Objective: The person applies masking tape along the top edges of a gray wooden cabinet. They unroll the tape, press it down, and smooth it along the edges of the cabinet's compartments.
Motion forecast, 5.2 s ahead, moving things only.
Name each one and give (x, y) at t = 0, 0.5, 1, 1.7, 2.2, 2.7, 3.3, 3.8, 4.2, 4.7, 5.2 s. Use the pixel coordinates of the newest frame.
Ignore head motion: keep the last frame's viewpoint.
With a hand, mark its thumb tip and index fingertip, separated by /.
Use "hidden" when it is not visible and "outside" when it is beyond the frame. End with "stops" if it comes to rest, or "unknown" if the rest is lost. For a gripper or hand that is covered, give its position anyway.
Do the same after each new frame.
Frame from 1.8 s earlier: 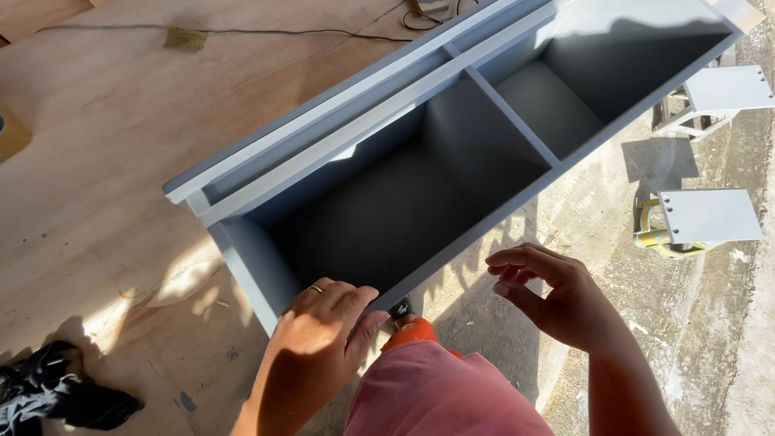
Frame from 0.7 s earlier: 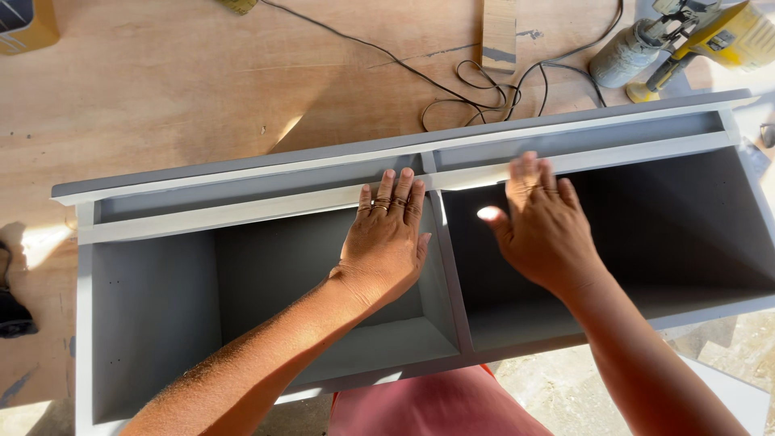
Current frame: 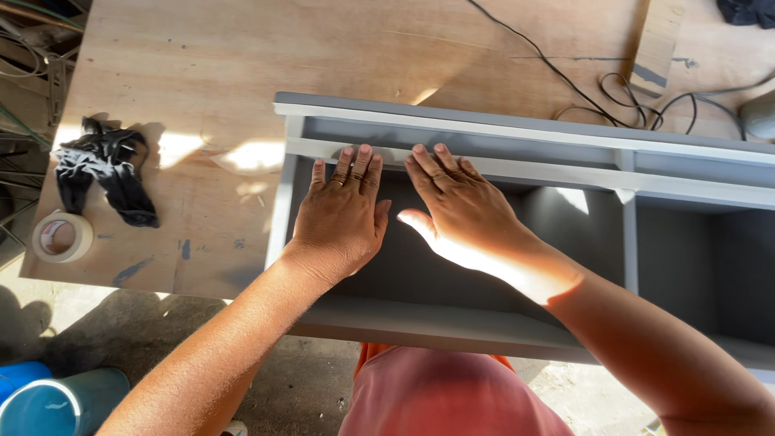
left hand: (387, 203)/(378, 159) (297, 180)/(299, 133) (319, 190)/(320, 154) (643, 233)/(637, 188) (666, 235)/(629, 192) (647, 237)/(631, 189) outside outside outside outside outside
right hand: (402, 215)/(410, 165) (340, 171)/(316, 151) (380, 183)/(371, 162) (694, 219)/(697, 188) outside outside outside outside outside outside outside

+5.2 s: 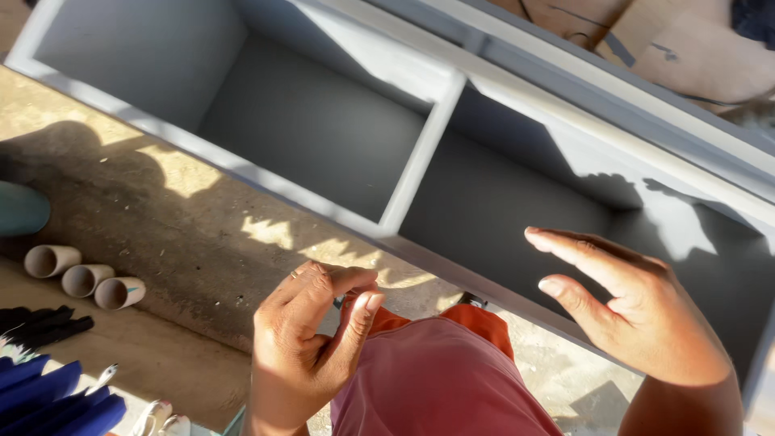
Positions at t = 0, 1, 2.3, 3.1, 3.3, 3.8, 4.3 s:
left hand: (373, 297)/(374, 280) outside (9, 28)/outside outside outside outside outside/(34, 145)
right hand: (550, 283)/(538, 234) outside outside outside outside outside outside

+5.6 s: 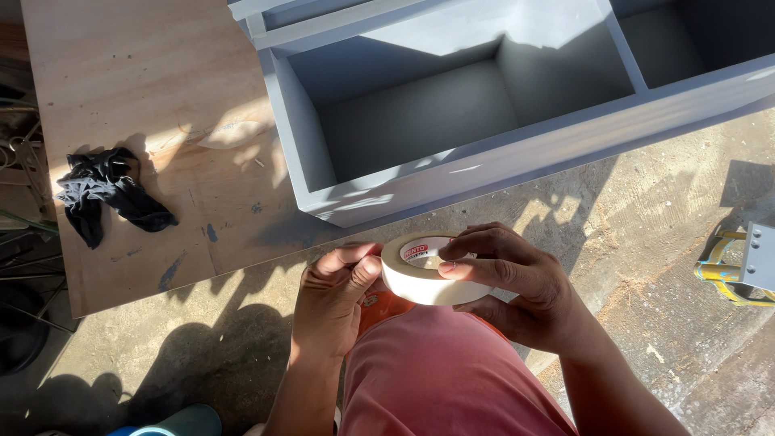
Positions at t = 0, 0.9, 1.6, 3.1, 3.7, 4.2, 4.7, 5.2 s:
roll of masking tape: (434, 269) (457, 184) outside outside outside outside stops
left hand: (375, 265)/(372, 246) (321, 181)/(327, 189) outside/(218, 20) (231, 21)/(231, 31) (239, 21)/(216, 20) (238, 21)/(212, 22) (240, 24)/(221, 32) (222, 27)/(227, 27)
right hand: (460, 298)/(444, 267) (495, 196)/(453, 167) outside outside outside outside outside outside

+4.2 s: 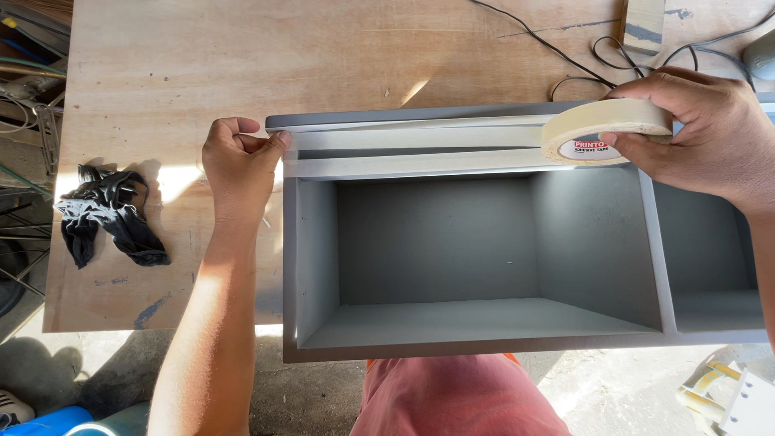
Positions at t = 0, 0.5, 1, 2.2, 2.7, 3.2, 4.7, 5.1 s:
roll of masking tape: (605, 132) (602, 134) (603, 137) (643, 127) (669, 134) (760, 122) outside (753, 162)
left hand: (283, 135)/(256, 131) (284, 137)/(263, 137) (264, 149)/(269, 149) (286, 175)/(279, 139) (284, 170)/(282, 140) (277, 136)/(277, 143) (297, 145)/(299, 143) (279, 138)/(286, 130)
right hand: (608, 130)/(614, 104) (606, 130)/(612, 108) (601, 136)/(606, 114) (685, 132)/(668, 88) (695, 145)/(698, 117) (754, 145)/(772, 96) outside (758, 193)/(759, 125)

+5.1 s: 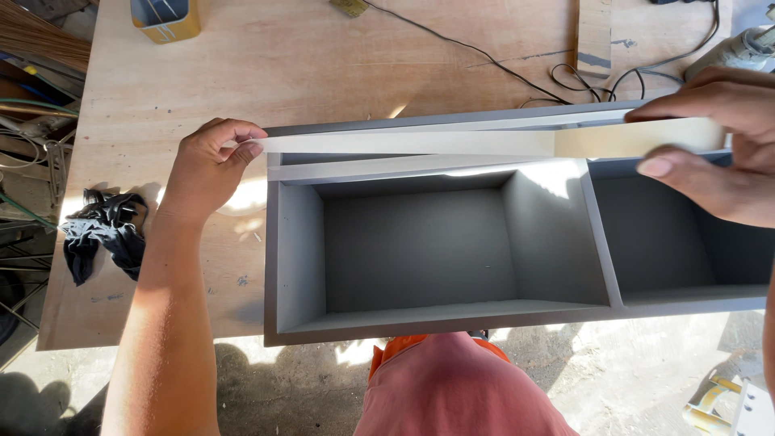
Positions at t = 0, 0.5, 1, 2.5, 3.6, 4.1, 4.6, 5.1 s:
roll of masking tape: (636, 138) (598, 141) (585, 135) (570, 134) (556, 138) (544, 142) (536, 143) (533, 141)
left hand: (258, 145)/(265, 138) (263, 150)/(269, 138) (267, 146)/(241, 134) (269, 151)/(239, 136) (260, 151)/(259, 130) (267, 143)/(259, 114) (289, 148)/(284, 126) (287, 144)/(287, 131)
right hand: (641, 161)/(637, 109) (583, 151)/(592, 123) (571, 139)/(580, 115) (558, 139)/(566, 120) (546, 151)/(555, 124) (532, 156)/(536, 127) (522, 156)/(526, 128) (516, 153)/(519, 128)

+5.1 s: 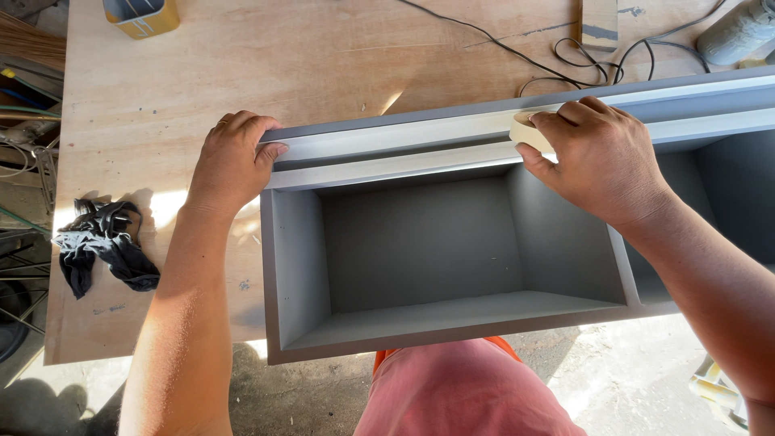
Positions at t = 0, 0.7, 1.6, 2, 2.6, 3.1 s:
roll of masking tape: (545, 131) (555, 132) (609, 84) (611, 99) (678, 93) (747, 98)
left hand: (281, 145)/(280, 131) (331, 139)/(330, 124) (527, 100)/(521, 117) (516, 112)/(513, 125) (513, 111)/(506, 122) (507, 112)/(503, 123)
right hand: (527, 144)/(530, 116) (538, 142)/(552, 118) (620, 90)/(610, 55) (643, 104)/(635, 68) (717, 93)/(690, 54) (768, 95)/outside

